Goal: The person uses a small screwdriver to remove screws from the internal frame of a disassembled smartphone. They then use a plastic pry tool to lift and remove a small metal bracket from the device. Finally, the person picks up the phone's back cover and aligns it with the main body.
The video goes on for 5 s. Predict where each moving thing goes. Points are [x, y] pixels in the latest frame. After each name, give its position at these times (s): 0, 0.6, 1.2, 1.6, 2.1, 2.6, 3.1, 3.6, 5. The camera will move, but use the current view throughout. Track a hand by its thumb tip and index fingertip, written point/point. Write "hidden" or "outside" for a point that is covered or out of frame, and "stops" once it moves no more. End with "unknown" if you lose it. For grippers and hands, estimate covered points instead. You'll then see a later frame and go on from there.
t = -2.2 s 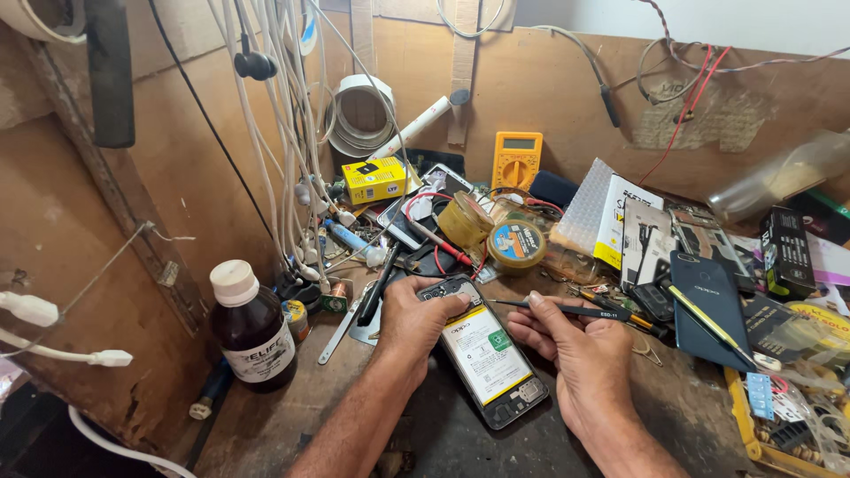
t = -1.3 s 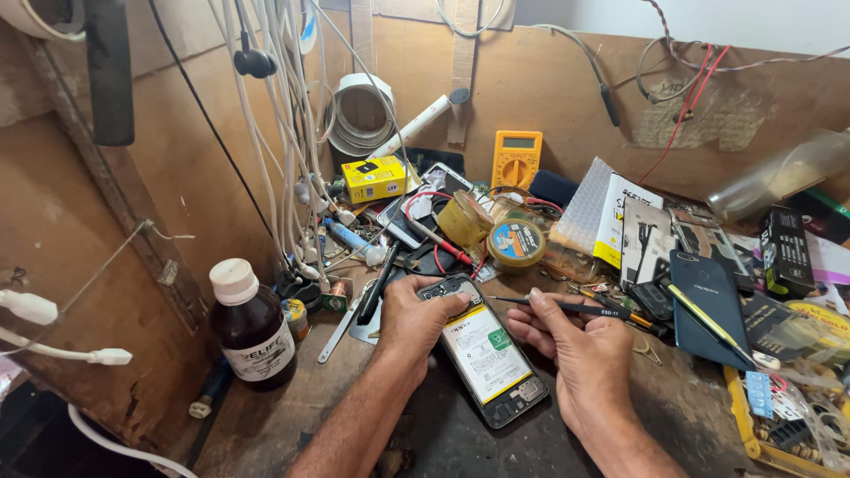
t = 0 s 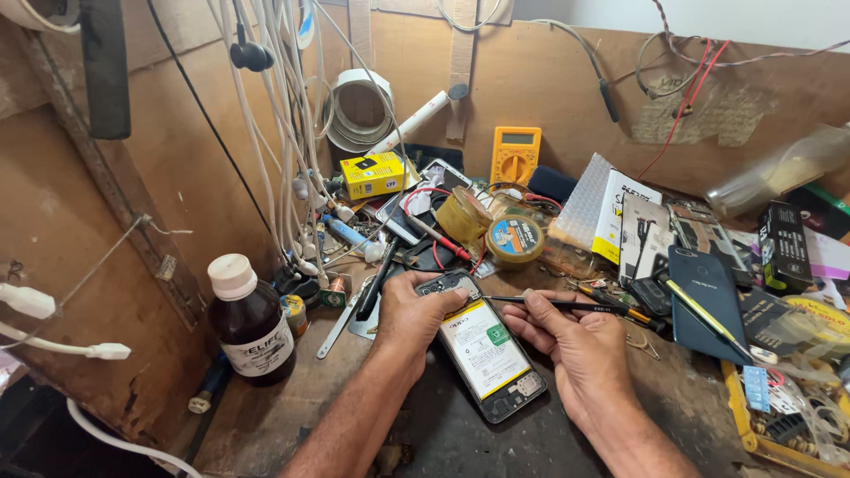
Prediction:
opened smartphone with exposed battery: [481, 347] [480, 344] [480, 349] [480, 351] [479, 352] [476, 351] [476, 351] [494, 347] [498, 350]
black tweezers: [556, 304] [555, 301] [563, 301] [631, 309] [551, 323] [572, 337] [572, 337] hidden hidden
left hand: [465, 293]/[447, 279] [462, 289]/[447, 274] [465, 297]/[447, 283] [468, 299]/[451, 283] [470, 301]/[453, 283] [471, 299]/[454, 282] [472, 299]/[462, 279] [483, 295]/[476, 278] [484, 296]/[476, 279]
right hand: [537, 297]/[532, 295] [540, 293]/[528, 295] [549, 294]/[540, 294] [596, 310]/[602, 294] [554, 348]/[579, 339] [495, 458]/[501, 443] [502, 417]/[513, 407] [506, 288]/[503, 291] [505, 297]/[503, 301]

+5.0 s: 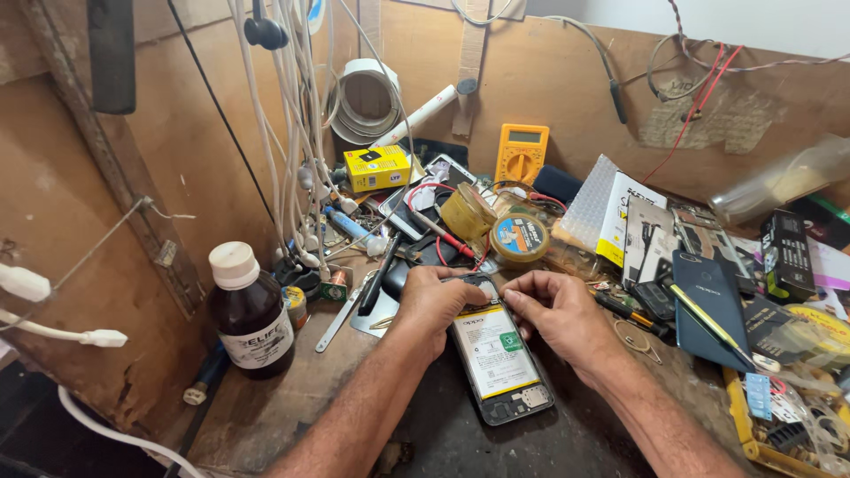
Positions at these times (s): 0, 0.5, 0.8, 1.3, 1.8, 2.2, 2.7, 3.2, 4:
small yellow-green screwdriver: [709, 321] [709, 321] [709, 321] [709, 321] [709, 321] [709, 321] [709, 321] [709, 321] [678, 297]
right hand: [505, 296]/[502, 301] [501, 299]/[502, 302] [502, 298]/[502, 301] [503, 297]/[506, 301] [501, 298]/[504, 302] [502, 298]/[502, 305] [504, 305]/[507, 308] [501, 294]/[503, 298] [686, 308]/[691, 285]

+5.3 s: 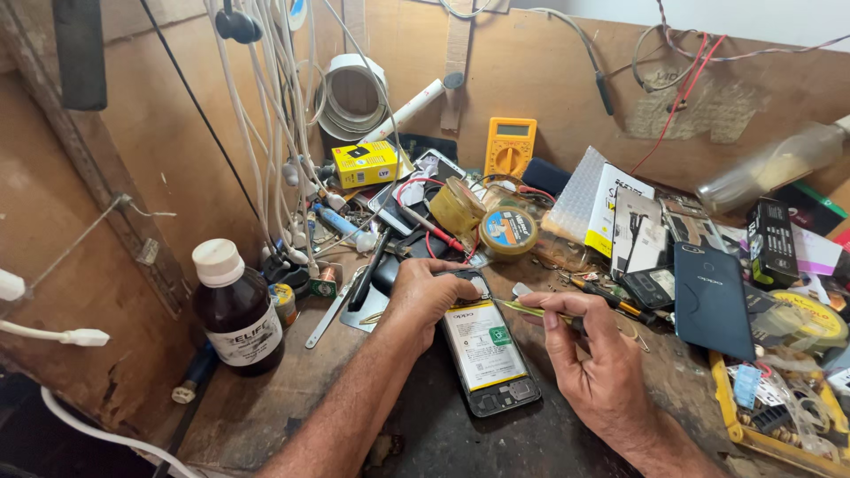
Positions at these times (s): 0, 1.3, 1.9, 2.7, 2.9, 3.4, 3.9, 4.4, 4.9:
right hand: [546, 320]/[550, 304] [553, 303]/[555, 294] stops

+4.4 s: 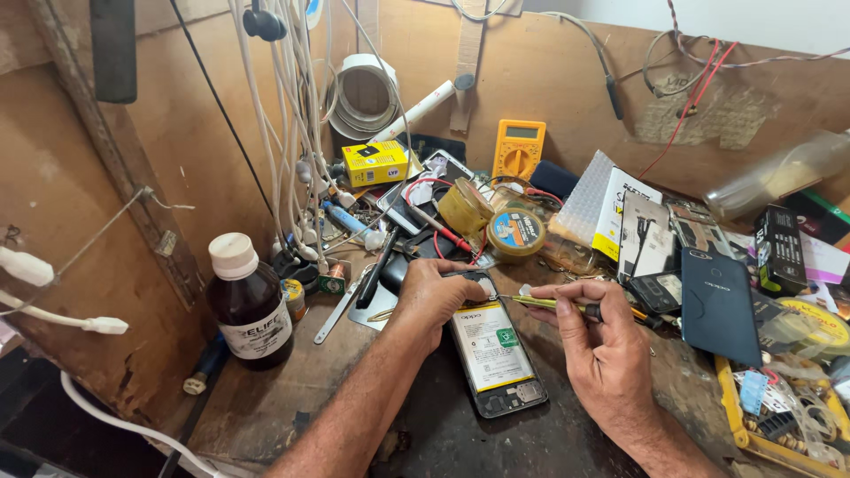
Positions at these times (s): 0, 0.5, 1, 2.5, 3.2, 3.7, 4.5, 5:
small yellow-green screwdriver: [545, 303] [546, 302] [546, 302] [548, 303] [547, 295] [530, 271] [524, 266] [524, 266]
right hand: [561, 303]/[560, 292] [561, 304]/[560, 293] [562, 302]/[560, 292] [565, 304]/[563, 293] [562, 292]/[560, 284] [536, 260]/[544, 250] [516, 261]/[527, 237] [514, 266]/[531, 241]

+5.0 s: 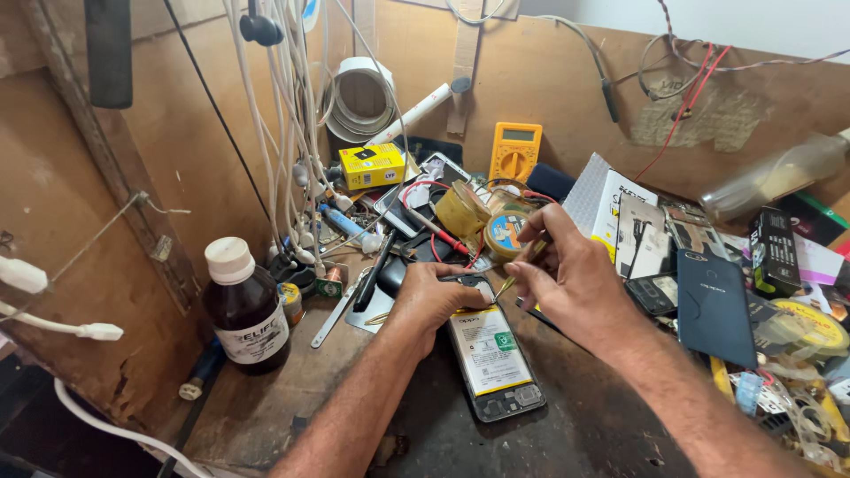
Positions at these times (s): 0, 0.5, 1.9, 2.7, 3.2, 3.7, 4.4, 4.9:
small yellow-green screwdriver: [521, 268] [521, 273] [524, 264] [526, 264] [544, 271] [559, 253] [527, 295] [521, 293]
right hand: [511, 268]/[528, 243] [510, 268]/[534, 246] [503, 265]/[525, 243] [507, 266]/[525, 242] [529, 265]/[553, 247] [552, 268]/[554, 259] [504, 301]/[513, 301] [507, 304]/[517, 302]

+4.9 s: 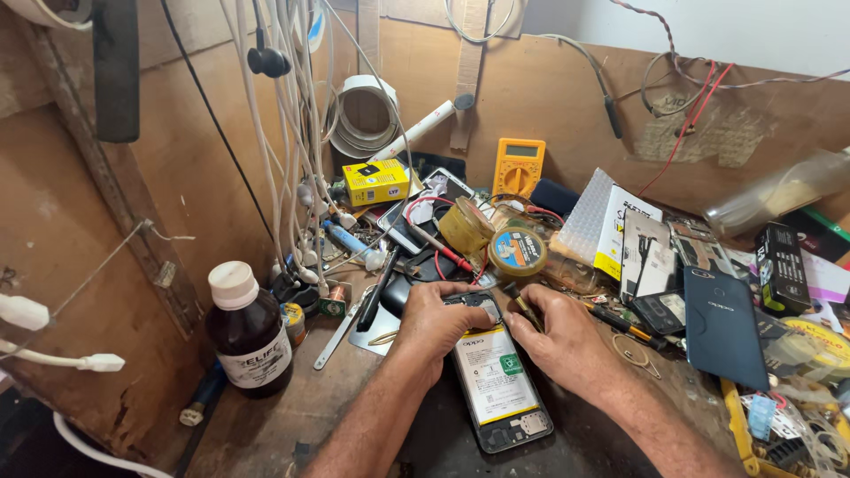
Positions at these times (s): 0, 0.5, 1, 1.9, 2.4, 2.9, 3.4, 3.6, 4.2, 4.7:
small yellow-green screwdriver: [525, 308] [519, 306] [518, 305] [524, 298] [526, 300] [520, 303] [522, 301] [527, 301] [516, 305] [551, 302]
right hand: [511, 319]/[521, 317] [515, 318]/[526, 311] [511, 319]/[525, 312] [515, 306]/[522, 303] [510, 311]/[517, 308] [502, 314]/[517, 322] [513, 311]/[522, 311] [513, 312]/[517, 313] [505, 315]/[515, 313] [534, 316]/[545, 317]

